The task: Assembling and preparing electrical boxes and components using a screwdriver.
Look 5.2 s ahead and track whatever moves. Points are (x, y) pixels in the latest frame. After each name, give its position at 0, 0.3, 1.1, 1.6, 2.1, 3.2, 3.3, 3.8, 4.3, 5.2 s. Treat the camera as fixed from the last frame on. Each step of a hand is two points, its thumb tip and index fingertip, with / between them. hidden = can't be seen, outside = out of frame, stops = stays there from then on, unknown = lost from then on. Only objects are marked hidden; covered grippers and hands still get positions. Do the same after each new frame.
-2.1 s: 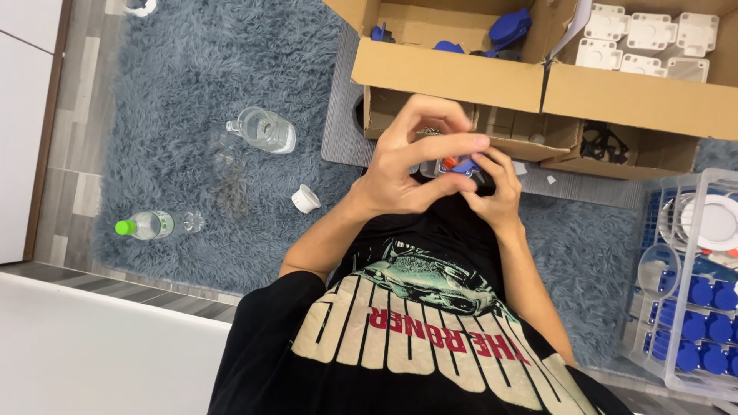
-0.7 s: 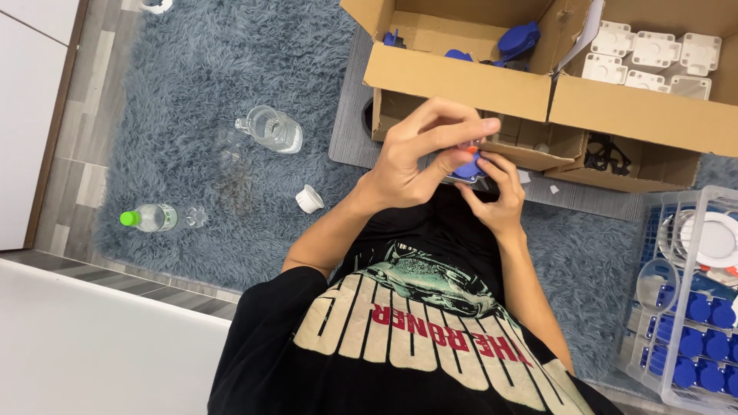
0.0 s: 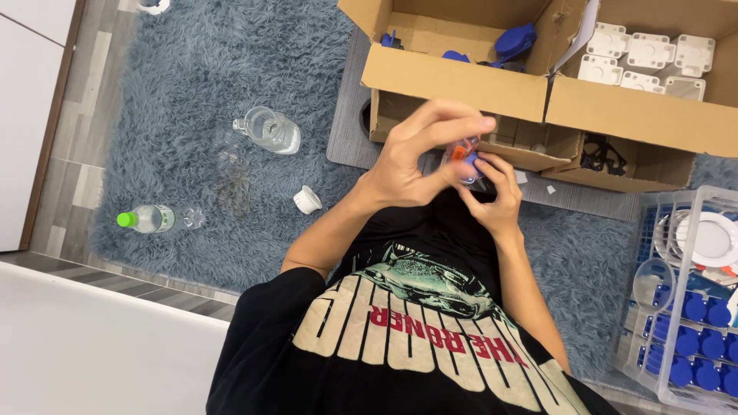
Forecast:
left hand: (476, 168)/(491, 118) (473, 157)/(491, 119) (479, 162)/(482, 125) (475, 160)/(490, 127) (465, 160)/(491, 131) (480, 170)/(491, 128) (471, 159)/(493, 121) (464, 154)/(498, 128) (460, 154)/(495, 133) (484, 177)/(491, 131)

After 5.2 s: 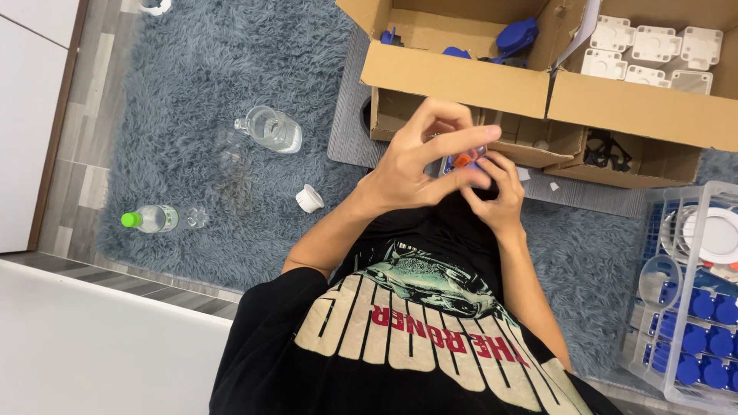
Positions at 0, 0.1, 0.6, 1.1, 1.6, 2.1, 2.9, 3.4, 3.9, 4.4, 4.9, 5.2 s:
orange-handled screwdriver: (464, 159) (463, 152) (470, 152) (459, 154) (360, 102) (348, 94) (371, 104) (337, 153) (364, 173) (361, 170) (370, 167) (374, 174)
left hand: (485, 175)/(491, 128) (479, 163)/(491, 123) (472, 158)/(492, 127) (481, 168)/(488, 121) (378, 116)/(329, 89) (367, 118)/(317, 83) (390, 119)/(348, 95) (356, 172)/(285, 141) (375, 184)/(326, 145) (369, 180)/(317, 141) (378, 179)/(327, 136) (385, 182)/(335, 143)
right hand: (460, 179)/(480, 158) (458, 178)/(479, 158) (457, 178)/(479, 156) (460, 181)/(479, 158) (456, 177)/(480, 159) (456, 181)/(481, 164) (456, 178)/(479, 159) (467, 195)/(484, 173) (458, 201)/(463, 186) (463, 198)/(464, 183) (471, 199)/(477, 184) (475, 196)/(477, 181)

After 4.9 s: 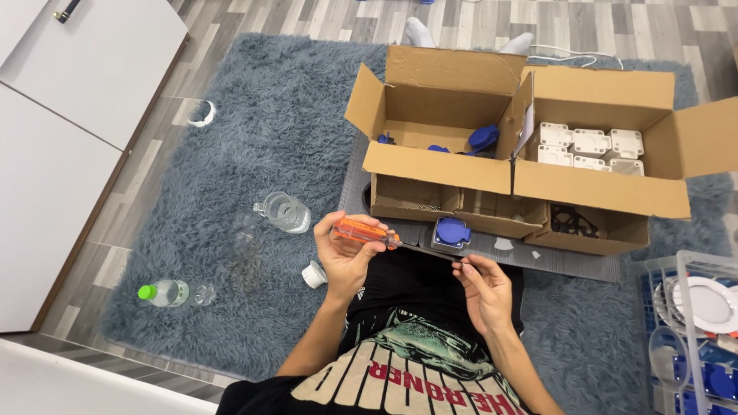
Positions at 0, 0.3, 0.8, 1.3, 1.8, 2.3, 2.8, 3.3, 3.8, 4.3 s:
orange-handled screwdriver: (377, 234) (380, 240) (384, 243) (390, 250) (392, 255) (383, 248) (374, 213) (384, 200) (391, 194) (416, 197)
small metal screw: (459, 259) (462, 260) (461, 260) (463, 260) (464, 269) (447, 268) (430, 234) (435, 230) (439, 222) hidden
left hand: (384, 244)/(342, 209) (390, 247)/(349, 215) (395, 252)/(356, 221) (401, 261)/(363, 227) (401, 272)/(364, 236) (401, 258)/(350, 211) (387, 219)/(344, 176) (395, 207)/(358, 163) (404, 203)/(376, 167) (434, 217)/(418, 176)
right hand: (468, 269)/(471, 254) (471, 265)/(472, 252) (471, 264)/(470, 253) (474, 263)/(471, 257) (469, 271)/(472, 268) (452, 271)/(453, 267) (438, 253)/(436, 245) (434, 251)/(436, 247) (434, 257)/(444, 261) (437, 258)/(447, 263)

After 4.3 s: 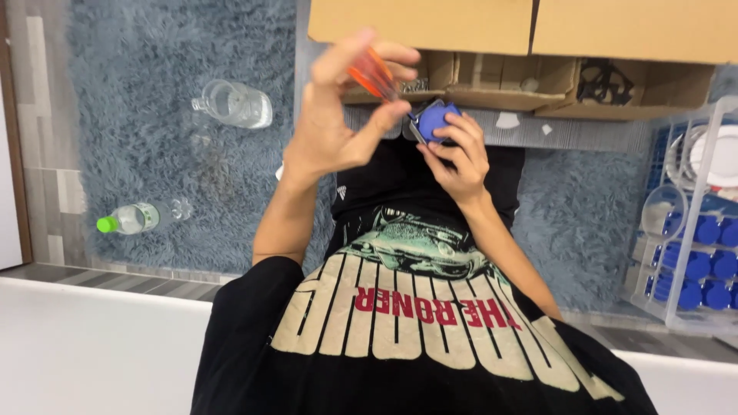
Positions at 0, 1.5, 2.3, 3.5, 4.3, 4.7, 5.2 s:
orange-handled screwdriver: (376, 78) (429, 84) (420, 78) (428, 83) (430, 83) (413, 84) (374, 86)
white socket box with blue lid: (435, 122) (436, 125) (436, 126) (434, 129) (432, 134) (428, 130) (422, 130)
left hand: (407, 105)/(372, 39) (451, 85)/(465, 43) (443, 100)/(457, 45) (423, 73)/(462, 45) (450, 114)/(462, 40) (424, 98)/(432, 38) (392, 102)/(384, 45)

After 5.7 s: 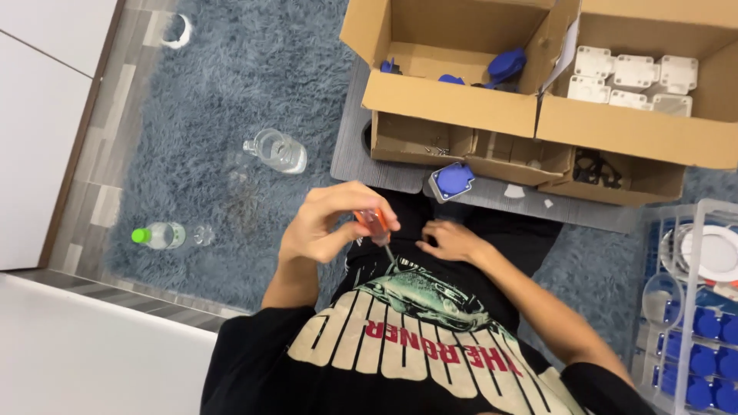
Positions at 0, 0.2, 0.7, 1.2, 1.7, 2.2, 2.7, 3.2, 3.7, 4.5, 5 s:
orange-handled screwdriver: (376, 226) (384, 225) (385, 224) (386, 221) (384, 217) (405, 235) (401, 224) (390, 213) (443, 253) (461, 278) (454, 276)
left hand: (370, 232)/(384, 208) (381, 229)/(396, 205) (383, 222)/(398, 200) (383, 220)/(398, 195) (378, 217)/(391, 191) (406, 236)/(427, 217) (403, 226)/(422, 206) (391, 218)/(406, 193) (450, 263)/(475, 246) (473, 294)/(488, 284) (469, 254)/(475, 243)
right hand: (417, 244)/(427, 243) (422, 249)/(430, 250) (431, 253)/(431, 249) (434, 250)/(435, 246) (435, 243)/(439, 237) (434, 238)/(438, 233) (433, 237)/(440, 232) (434, 236)/(437, 232) (438, 237)/(438, 234) (431, 232)/(444, 227) (438, 231)/(448, 216)

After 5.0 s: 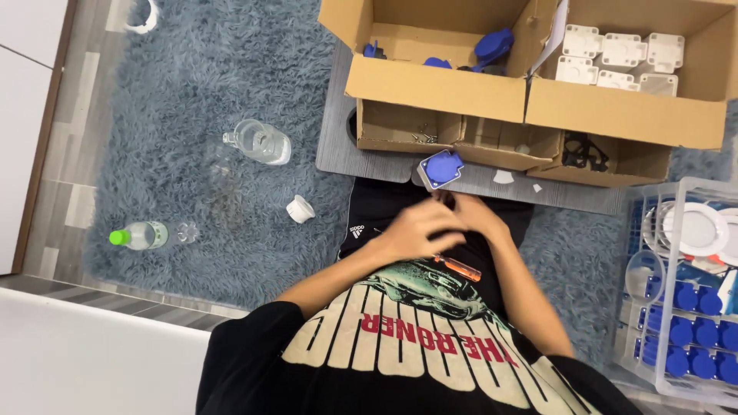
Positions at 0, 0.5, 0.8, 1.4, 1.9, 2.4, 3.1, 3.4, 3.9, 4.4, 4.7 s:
white socket box with blue lid: (441, 169) (441, 172) (442, 174) (457, 216) (460, 219) (445, 216) (448, 217) (458, 218) (478, 210) (516, 217) (514, 215)
left hand: (463, 239)/(468, 228) (450, 194)/(427, 162) (444, 191)/(427, 166) (453, 231)/(452, 202) (455, 243)/(454, 189) (441, 222)/(445, 183) (442, 224)/(449, 194) (448, 248)/(454, 191) (448, 234)/(452, 193) (454, 235)/(456, 193) (456, 235)/(456, 182)
right hand: (431, 216)/(440, 200) (452, 222)/(456, 221) (459, 216)/(463, 220) (472, 218)/(459, 191) (453, 236)/(464, 195) (443, 246)/(464, 188) (444, 246)/(471, 191) (458, 230)/(471, 194) (473, 224)/(480, 188) (484, 233)/(496, 188) (479, 230)/(490, 195)

